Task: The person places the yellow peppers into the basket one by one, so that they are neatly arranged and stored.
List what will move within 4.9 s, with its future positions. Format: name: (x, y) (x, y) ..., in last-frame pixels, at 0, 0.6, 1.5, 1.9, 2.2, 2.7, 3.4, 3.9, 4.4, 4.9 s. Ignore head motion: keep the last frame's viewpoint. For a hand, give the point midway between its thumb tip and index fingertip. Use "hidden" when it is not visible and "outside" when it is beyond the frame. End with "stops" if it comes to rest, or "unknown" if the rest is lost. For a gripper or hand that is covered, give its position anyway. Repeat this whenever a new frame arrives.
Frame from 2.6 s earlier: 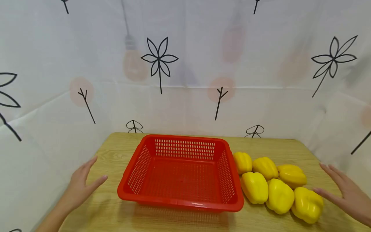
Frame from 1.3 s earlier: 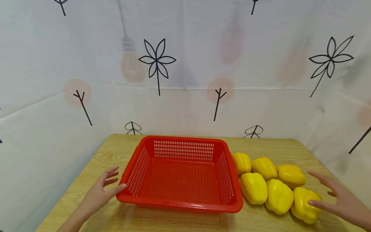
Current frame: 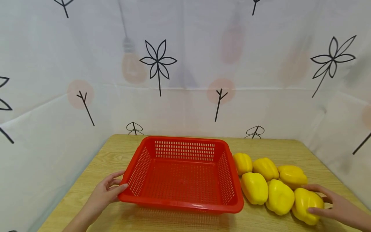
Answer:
yellow bell pepper: (307, 206) (309, 202) (308, 189) (301, 180) (295, 174) (284, 167) (266, 162) (254, 159) (242, 158) (229, 156)
right hand: (311, 197) (314, 193) (315, 181) (307, 173) (301, 168) (292, 161) (273, 157) (261, 154) (248, 153) (235, 151)

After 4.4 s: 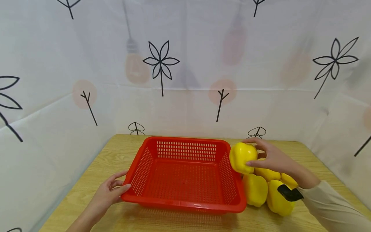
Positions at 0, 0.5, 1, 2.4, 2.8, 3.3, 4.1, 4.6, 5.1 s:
yellow bell pepper: (243, 158) (231, 156) (217, 154) (182, 156) (174, 157) (167, 160) (159, 162) stops
right hand: (250, 153) (237, 151) (223, 150) (185, 153) (178, 153) (171, 157) (165, 158) (167, 154) (167, 149)

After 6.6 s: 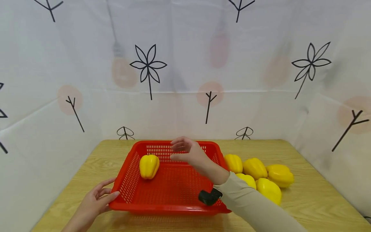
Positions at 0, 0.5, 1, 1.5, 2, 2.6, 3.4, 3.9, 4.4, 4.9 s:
right hand: (176, 151) (190, 149) (206, 151) (220, 155) (229, 160) (239, 167) (255, 174) (262, 177) (266, 181) (270, 185)

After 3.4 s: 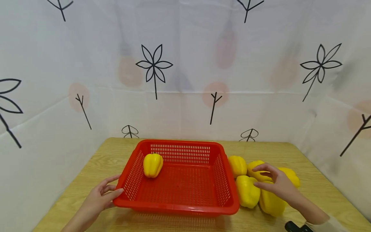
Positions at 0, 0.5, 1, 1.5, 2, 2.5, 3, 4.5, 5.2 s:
yellow bell pepper: (272, 201) (272, 201) (272, 201) (272, 201) (271, 198) (272, 198) (274, 197) (266, 182) (248, 172)
right hand: (260, 177) (267, 180) (272, 184) (275, 188) (273, 191) (273, 191) (277, 190) (269, 175) (253, 166)

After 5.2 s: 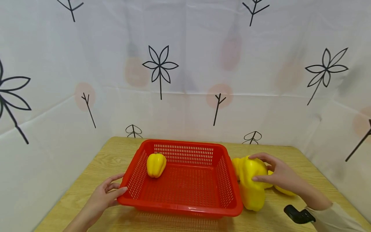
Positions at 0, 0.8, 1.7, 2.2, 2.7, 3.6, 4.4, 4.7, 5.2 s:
yellow bell pepper: (253, 173) (233, 164) (216, 158) (207, 157) (200, 156) (187, 157) (179, 159) (177, 163) (174, 165)
right hand: (256, 169) (237, 160) (218, 155) (210, 153) (201, 152) (189, 154) (178, 157) (176, 161) (174, 162)

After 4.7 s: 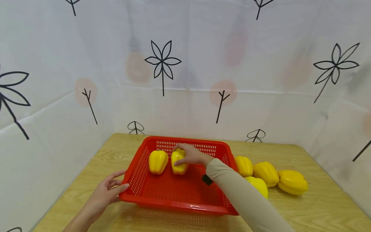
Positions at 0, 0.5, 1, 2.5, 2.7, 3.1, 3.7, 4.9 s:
right hand: (178, 159) (176, 160) (179, 158) (191, 150) (195, 150) (206, 151) (222, 154) (244, 170)

